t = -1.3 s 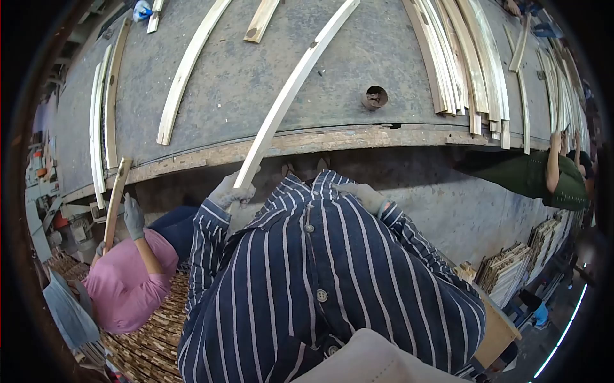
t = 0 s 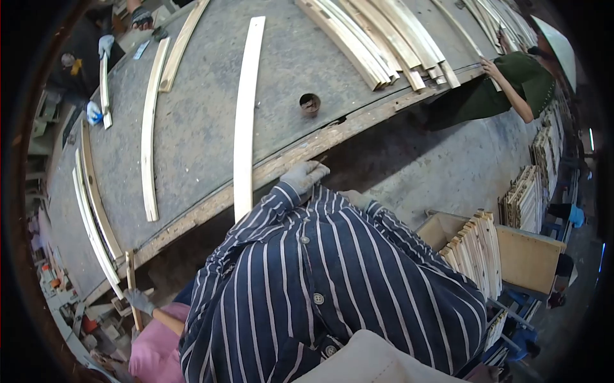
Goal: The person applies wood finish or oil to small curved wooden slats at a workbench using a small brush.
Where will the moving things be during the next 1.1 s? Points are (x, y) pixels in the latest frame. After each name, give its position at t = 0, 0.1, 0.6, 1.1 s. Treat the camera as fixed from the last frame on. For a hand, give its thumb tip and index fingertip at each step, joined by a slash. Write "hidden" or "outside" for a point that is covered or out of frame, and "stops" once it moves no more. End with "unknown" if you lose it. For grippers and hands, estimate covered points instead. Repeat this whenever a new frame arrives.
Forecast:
small thin brush: (321, 161) (330, 164) (336, 177) (343, 193)
left hand: (324, 171)/(325, 171) (331, 176)/(327, 176) (347, 216)/(344, 210) (345, 202)/(332, 197)
right hand: (334, 201)/(329, 197) (340, 205)/(336, 203) (377, 208)/(370, 218) (357, 214)/(356, 210)

